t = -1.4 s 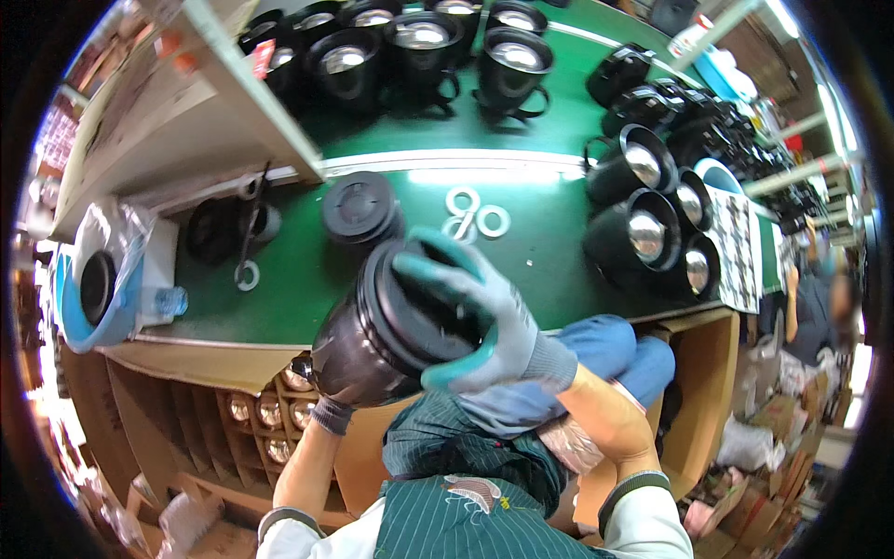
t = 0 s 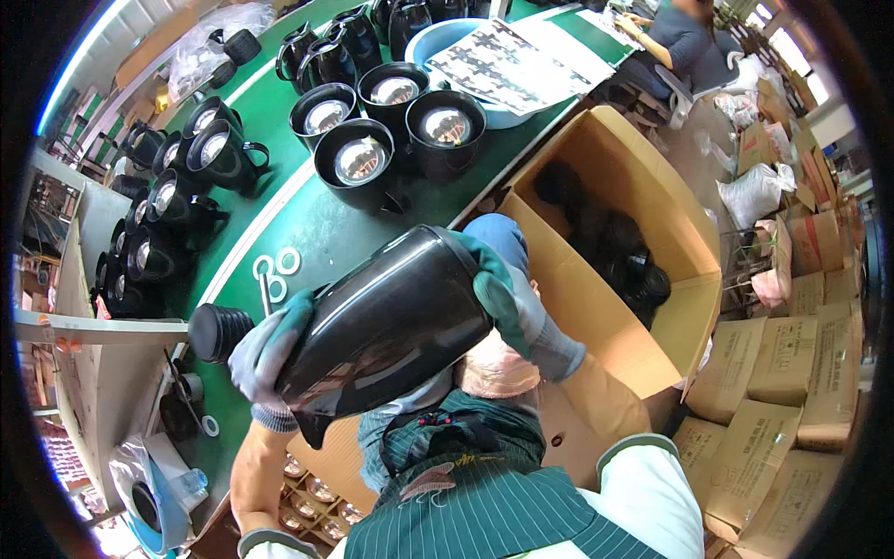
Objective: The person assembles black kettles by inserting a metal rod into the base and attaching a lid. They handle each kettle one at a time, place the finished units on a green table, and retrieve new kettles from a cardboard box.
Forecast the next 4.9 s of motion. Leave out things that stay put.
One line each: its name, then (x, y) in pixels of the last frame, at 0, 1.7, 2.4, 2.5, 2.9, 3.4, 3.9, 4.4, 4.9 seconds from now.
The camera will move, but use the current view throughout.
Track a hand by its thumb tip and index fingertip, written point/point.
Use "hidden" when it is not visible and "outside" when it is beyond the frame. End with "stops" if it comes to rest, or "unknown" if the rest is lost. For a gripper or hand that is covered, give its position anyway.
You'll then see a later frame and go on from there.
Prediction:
black kettle: (380, 324) (385, 338) (401, 375) (395, 373) (361, 341) (347, 332) (233, 92) (299, 88) (299, 88)
black kettle: (223, 157) (223, 157) (223, 157) (223, 157) (223, 157) (223, 157) (223, 157) (223, 157) (239, 175)
round black base lid: (468, 273) (465, 304) (442, 310) (439, 311) (425, 314) (448, 304) hidden hidden hidden
left hand: (312, 341)/(297, 313) (320, 343)/(301, 306) (339, 376)/(359, 339) (334, 374)/(359, 339) (330, 346)/(349, 324) (294, 330)/(290, 291) (202, 92)/(206, 67) (273, 74)/(272, 57) (235, 214)/(233, 191)
right hand: (462, 283)/(449, 231) (462, 329)/(445, 249) (443, 349)/(419, 348) (448, 331)/(420, 331) (434, 415)/(416, 265) (437, 329)/(418, 254) (403, 310)/(398, 268) (405, 339)/(400, 294) (342, 299)/(330, 239)

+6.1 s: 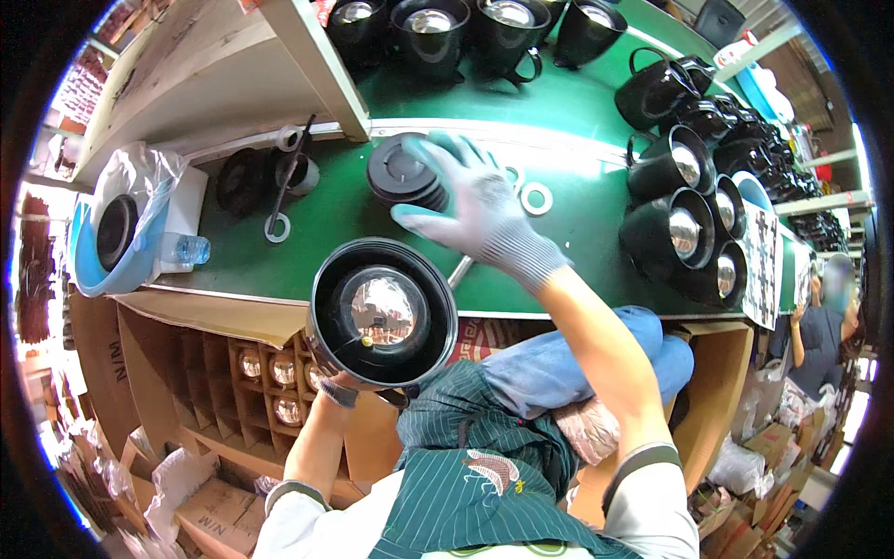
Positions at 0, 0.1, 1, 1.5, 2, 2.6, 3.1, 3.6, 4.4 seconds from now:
black kettle: (381, 314) (376, 321) (531, 346) (611, 321) (644, 358) (658, 362) (636, 366) (622, 354) (576, 339)
round black base lid: (402, 166) (393, 168) (606, 363) (672, 350) (703, 403) (718, 392) (687, 381) (666, 371) (688, 381)
left hand: (381, 311)/(373, 276) (380, 313)/(372, 280) (509, 335)/(533, 316) (551, 291)/(554, 257) (587, 305)/(596, 278) (597, 296)/(617, 266) (596, 328)/(620, 298) (605, 332)/(628, 299) (510, 295)/(532, 291)
right hand: (408, 232)/(420, 158) (390, 214)/(395, 134) (574, 447)/(604, 359) (671, 376)/(668, 329) (660, 431)/(733, 373) (709, 402)/(736, 343) (667, 399)/(695, 348) (680, 369)/(680, 313) (637, 450)/(701, 350)

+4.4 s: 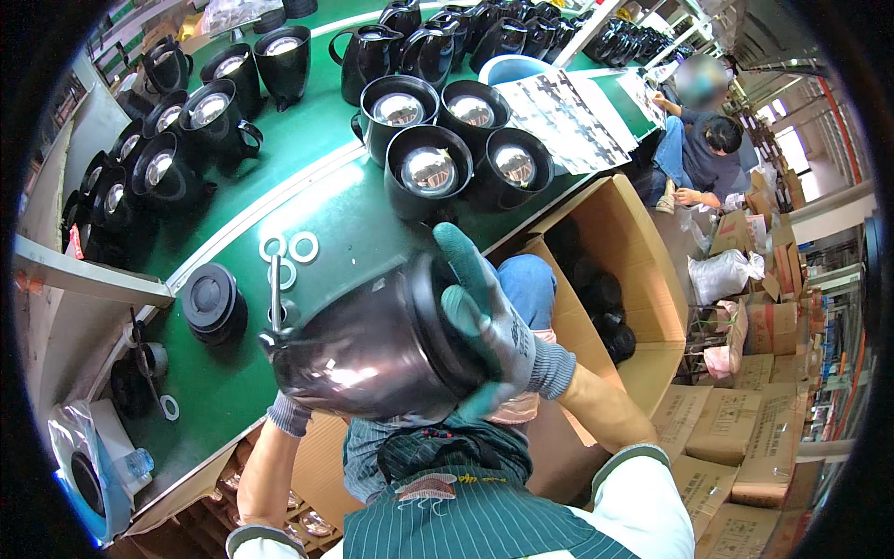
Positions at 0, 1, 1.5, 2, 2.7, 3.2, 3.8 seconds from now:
black kettle: (377, 347) (481, 391) (474, 406) stops
round black base lid: (454, 328) (488, 375) (480, 396) stops
metal T-handle wrench: (277, 300) (283, 302) (509, 364) (494, 365) (501, 383) (487, 390) (489, 381)
left hand: (325, 343)/(350, 323) (293, 325)/(257, 299) (475, 393)/(486, 345) (482, 387)/(472, 351) (488, 393)/(492, 347) (486, 317)/(500, 302) (499, 283)/(499, 292)
right hand: (468, 419)/(433, 293) (499, 412)/(502, 343) (576, 333)/(534, 301) (520, 307)/(486, 298) (535, 335)/(514, 317) (562, 462)/(539, 447) (523, 482)/(528, 422)

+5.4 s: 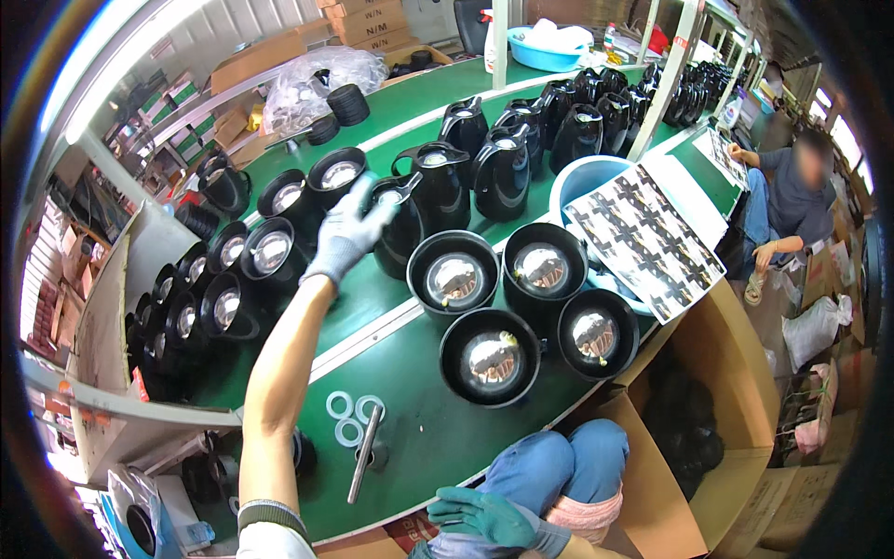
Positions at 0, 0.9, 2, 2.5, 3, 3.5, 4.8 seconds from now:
black kettle: (277, 260) (290, 351) (335, 556) (341, 535) (408, 548) (487, 549) outside
round black base lid: (275, 445) (275, 445) (275, 445) (281, 525) outside (564, 528) outside
left hand: (389, 207)/(372, 182) (244, 433)/(246, 403) outside/(313, 544) (338, 549)/(331, 524) (382, 546)/(398, 516) outside (426, 538)/(423, 515)
right hand: (475, 508)/(438, 494) (373, 509)/(365, 443) (282, 518)/(266, 465) outside/(259, 493) outside (563, 537)/(565, 492) outside/(574, 524)

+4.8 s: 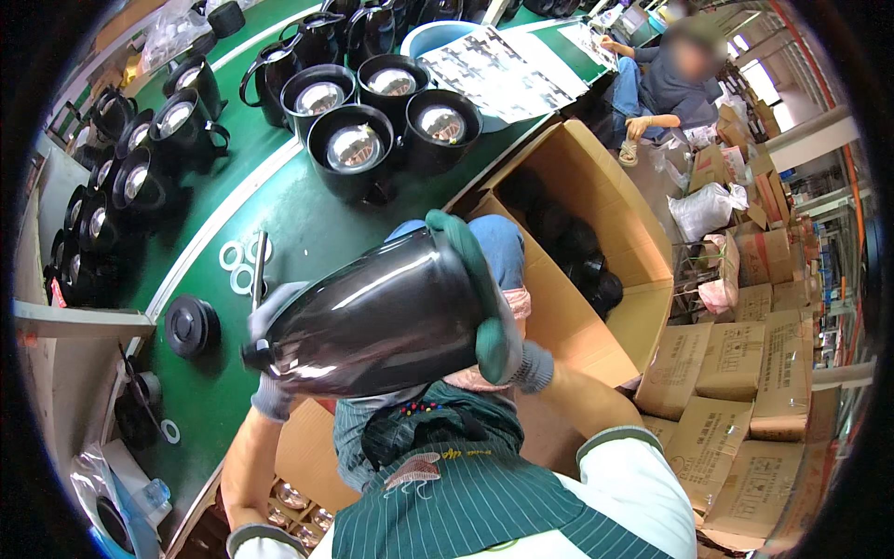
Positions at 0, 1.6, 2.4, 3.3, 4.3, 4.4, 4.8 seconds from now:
black kettle: (374, 319) (429, 364) (438, 383) stops
round black base lid: (468, 291) (435, 350) (439, 370) stops
metal T-handle wrench: (261, 273) (444, 302) (453, 334) (467, 299) (444, 325) (448, 335) (472, 335)
left hand: (316, 315)/(309, 292) (402, 349)/(416, 279) (433, 305)/(439, 270) (468, 332)/(442, 320) (451, 383)/(424, 334) (449, 388)/(443, 332) (452, 375)/(473, 316)
right hand: (461, 295)/(444, 224) (528, 272)/(475, 256) (559, 337)/(514, 371) (467, 463)/(429, 437) (465, 269)/(444, 290) (489, 280)/(465, 294) (526, 335)/(524, 315)

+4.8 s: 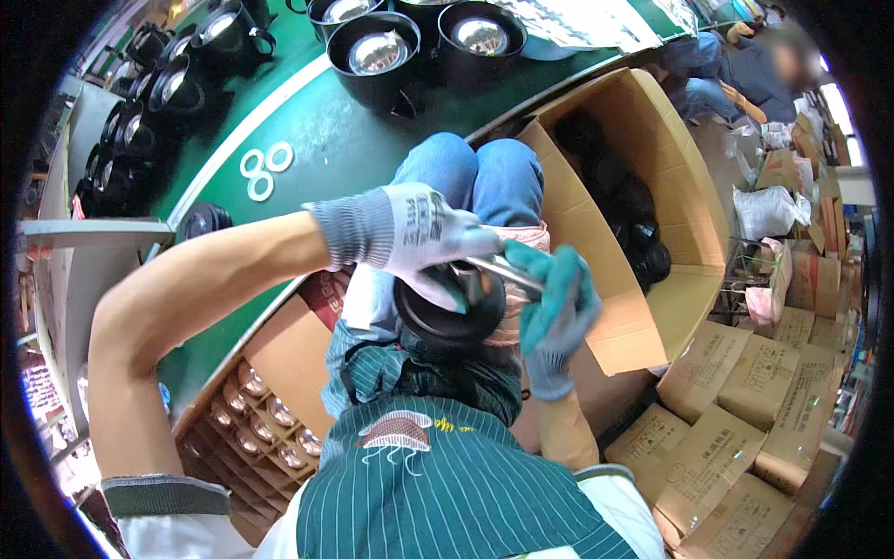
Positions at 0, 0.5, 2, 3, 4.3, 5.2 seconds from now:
black kettle: (447, 310) (442, 304) outside outside stops
black kettle: (227, 40) (227, 40) (227, 40) (186, 122) (259, 309) (274, 243)
metal T-handle wrench: (482, 268) (280, 186) (275, 213) stops
left hand: (448, 308)/(487, 245) (285, 197)/(272, 181) outside (109, 188)/(107, 152) (234, 323)/(230, 300) (145, 274)/(140, 233)
right hand: (543, 281)/(547, 258) (432, 354)/(471, 247) (395, 169)/(372, 173) (254, 96)/(191, 23) (208, 271)/(221, 265) (327, 240)/(319, 233)

